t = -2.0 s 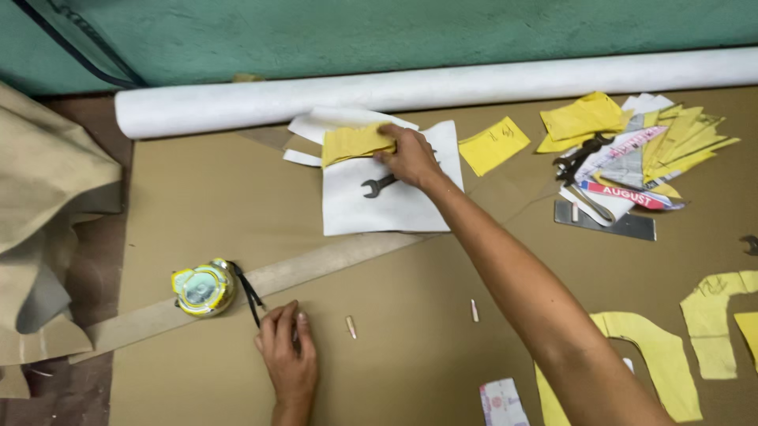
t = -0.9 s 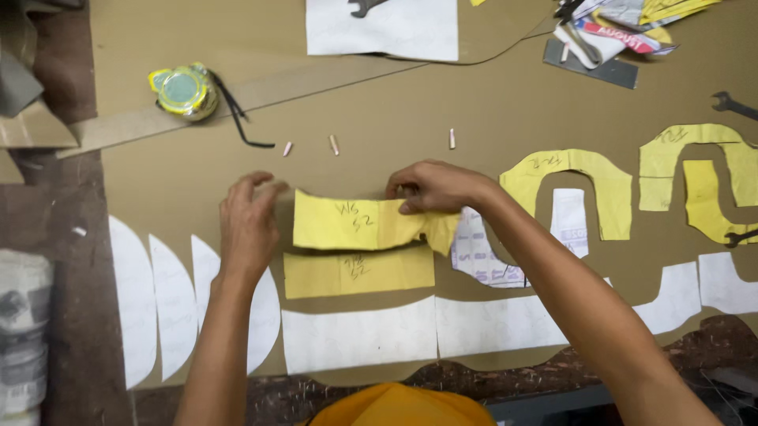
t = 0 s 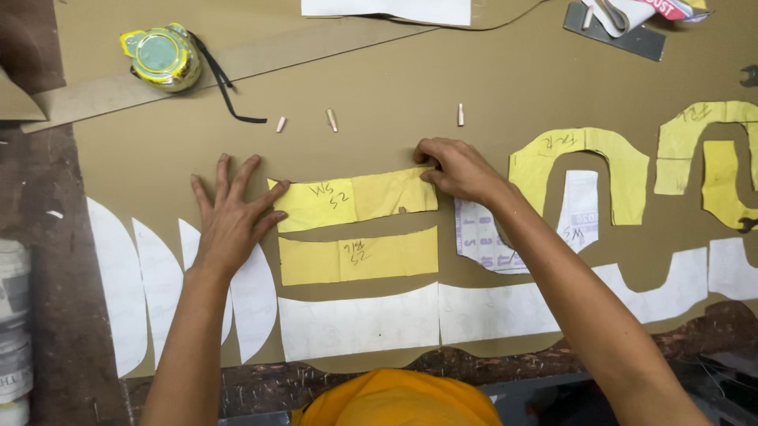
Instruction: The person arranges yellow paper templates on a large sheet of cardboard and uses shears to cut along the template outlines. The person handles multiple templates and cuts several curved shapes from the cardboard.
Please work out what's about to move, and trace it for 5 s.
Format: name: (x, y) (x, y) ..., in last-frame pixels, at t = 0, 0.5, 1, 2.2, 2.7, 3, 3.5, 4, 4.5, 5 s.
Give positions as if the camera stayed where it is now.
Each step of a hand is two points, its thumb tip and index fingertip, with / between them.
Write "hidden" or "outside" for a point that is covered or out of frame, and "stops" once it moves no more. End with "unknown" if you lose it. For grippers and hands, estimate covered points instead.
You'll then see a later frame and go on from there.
two-tone yellow strip template marked WS S2: (354, 200) (355, 209) (348, 201) (366, 210) stops
folded bright yellow strip template: outside outside outside outside outside outside (201, 222) (140, 202) (133, 202) (159, 169)
left hand: (286, 217)/(287, 185) (311, 230)/(301, 193) (291, 228)/(279, 188) unknown
right hand: (424, 176)/(423, 158) (418, 220)/(419, 180) (421, 215)/(426, 173) (514, 85)/(517, 73) outside outside (219, 275)/(203, 242) (266, 270)/(267, 235) (299, 261)/(306, 235) (349, 276)/(354, 255)

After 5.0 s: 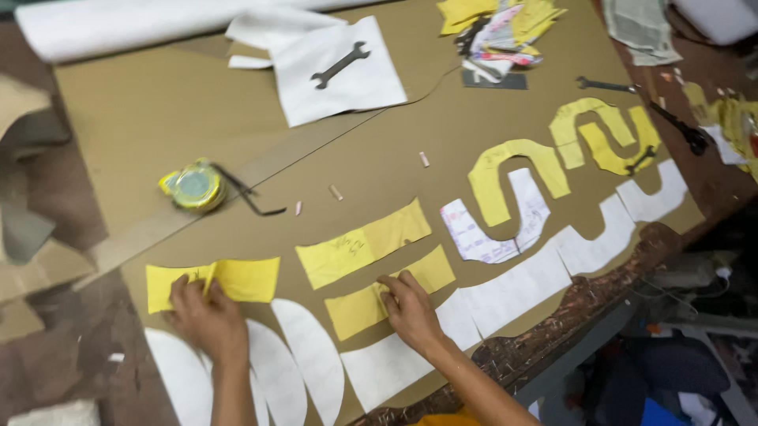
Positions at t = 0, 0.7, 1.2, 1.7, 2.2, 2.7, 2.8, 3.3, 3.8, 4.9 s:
folded bright yellow strip template: (213, 280) (335, 109) (347, 60) stops
white crescent-shaped piece: hidden hidden hidden (487, 66) (535, 198) (354, 295) (292, 290) (165, 265) (165, 265) (156, 264)
yellow tape measure: (195, 187) (195, 187) (195, 187) (195, 187) (195, 187) (195, 187) (195, 187) (195, 187) (195, 187) (175, 137)
long metal ruler: (284, 154) (284, 154) (284, 154) (284, 154) (284, 154) (284, 154) (284, 154) (284, 154) (315, 137) (284, 151)
left hand: (215, 287)/(199, 285) (322, 107)/(299, 95) (440, 121)/(432, 94) (487, 64)/(477, 64) (558, 111)/(525, 125) (358, 381)/(329, 353) (298, 383)/(275, 356) (149, 353)/(139, 338) (102, 282)/(83, 270) (192, 293)/(153, 263)
right hand: (385, 299)/(380, 284) (483, 306)/(478, 295) (536, 240)/(530, 231) (537, 250)/(531, 242) (543, 195)/(517, 179) (351, 253)/(329, 239) (285, 253)/(261, 241) (266, 201)/(248, 177) (243, 169)/(234, 149) (201, 194)/(172, 160)

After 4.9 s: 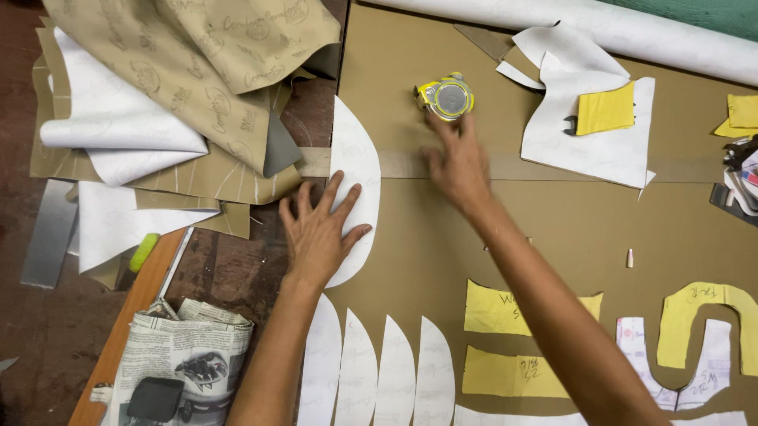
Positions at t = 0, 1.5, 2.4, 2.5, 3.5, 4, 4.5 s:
two-tone yellow strip template marked WS S2: (512, 311) (512, 311) (512, 311) (512, 311) (503, 286) (505, 295) (508, 298)
white crescent-shaped piece: (354, 187) (452, 219) (555, 102) (553, 113) (553, 113) (553, 113) hidden
yellow tape measure: (447, 98) (473, 106) stops
left hand: (372, 230)/(360, 188) (430, 240)/(430, 217) (446, 236)/(445, 201) (452, 246)/(457, 209) (534, 332)/(523, 290) (531, 333)/(518, 293) (465, 310)/(470, 285)
right hand: (425, 154)/(429, 115) (463, 272)/(486, 224) (619, 138)/(637, 122) (601, 177)/(616, 158) (628, 358)/(629, 338) (563, 321)/(574, 297) (572, 319)/(575, 293)

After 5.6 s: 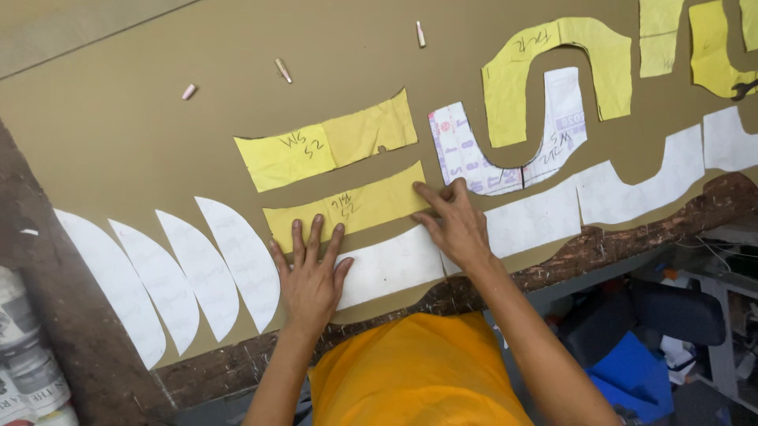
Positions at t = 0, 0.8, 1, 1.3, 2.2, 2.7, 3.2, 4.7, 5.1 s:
two-tone yellow strip template marked WS S2: (328, 144) (328, 144) (328, 144) (332, 145) (335, 147) (335, 149) (337, 152) (318, 161) (318, 161)
left hand: (349, 262)/(338, 229) (332, 258)/(330, 229) (299, 214)/(297, 186) (273, 188)/(263, 161) (274, 191)/(256, 155) (275, 195)/(256, 157) (275, 199)/(255, 158) (364, 337)/(356, 319) (379, 323)/(373, 304)
right hand: (416, 220)/(417, 187) (412, 215)/(414, 181) (414, 181)/(415, 149) (415, 135)/(409, 115) (404, 142)/(406, 107) (410, 149)/(407, 102) (410, 152)/(408, 105) (541, 250)/(541, 229) (599, 318)/(611, 301)

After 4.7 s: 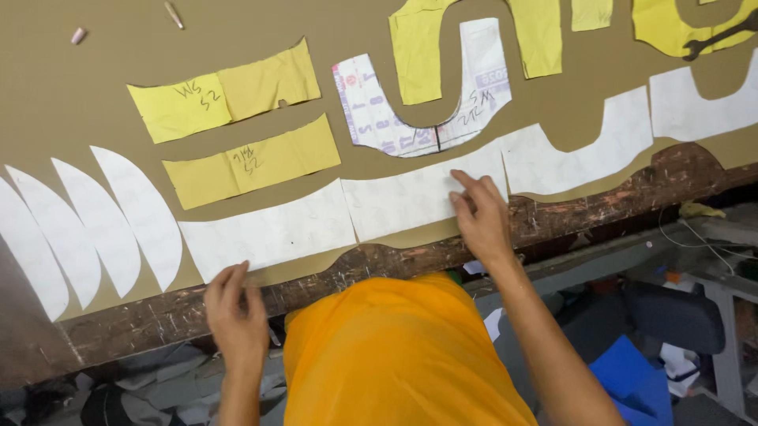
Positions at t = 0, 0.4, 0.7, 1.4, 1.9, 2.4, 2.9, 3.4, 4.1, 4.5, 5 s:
yellow U-shaped template marked FR-R: (417, 53) (417, 53) (417, 53) (417, 53) (417, 53) (417, 53) (417, 53) (417, 53) outside outside outside
left hand: (252, 279)/(244, 259) (258, 260)/(250, 239) (317, 243)/(317, 222) (488, 213)/(487, 191) (601, 180)/(615, 151) (609, 177)/(626, 146) (581, 179)/(589, 157) (572, 188)/(575, 166) (493, 28)/outside (499, 3)/outside (417, 62)/outside
right hand: (452, 192)/(453, 169) (526, 274)/(539, 256) (520, 272)/(528, 259) (669, 132)/(673, 107) outside outside (674, 144)/(668, 113) (645, 136)/(637, 105) (567, 26)/outside (525, 7)/outside (523, 9)/outside

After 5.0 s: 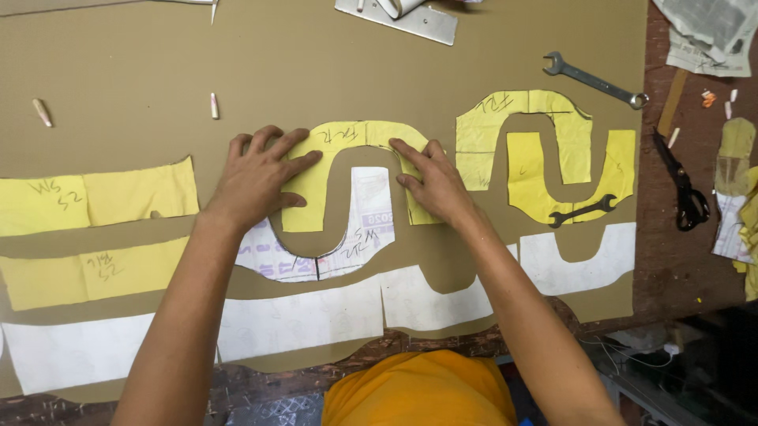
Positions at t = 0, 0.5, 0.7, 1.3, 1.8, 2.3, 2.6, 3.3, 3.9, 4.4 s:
yellow U-shaped template marked FR-R: (365, 134) (369, 136) (388, 151) (388, 151) (388, 151) (388, 151) (388, 151) (388, 151) (398, 148) (259, 161)
pale yellow U-shaped template marked FR-L: (528, 101) (528, 101) (528, 101) (528, 101) (528, 101) (528, 101) (528, 101) (528, 101) (498, 92) (320, 81)
bright yellow U-shaped template: (571, 212) (571, 212) (571, 212) (571, 212) (571, 212) (571, 212) (571, 212) (571, 212) (550, 189) (414, 180)
white printed U-shaped template: (314, 269) (314, 269) (314, 269) (314, 269) (314, 269) (314, 269) (314, 269) (342, 288) (341, 301) (308, 309)
small black wrench: (583, 211) (583, 211) (583, 211) (583, 211) (583, 211) (583, 211) (583, 211) (587, 223) (636, 196) (571, 182)
left hand: (298, 209)/(315, 158) (305, 211)/(314, 152) (311, 209)/(304, 163) (480, 423)/(481, 372) outside outside outside/(753, 326) (417, 221)/(335, 205) (514, 163)/(492, 122) (382, 226)/(333, 216)
right hand: (399, 180)/(392, 141) (402, 186)/(400, 142) (435, 213)/(437, 180) (483, 357)/(479, 336) (550, 364)/(546, 344) (657, 312)/(652, 297) (639, 261)/(648, 233) (612, 228)/(614, 221) (622, 216)/(632, 202) (568, 207)/(574, 187)

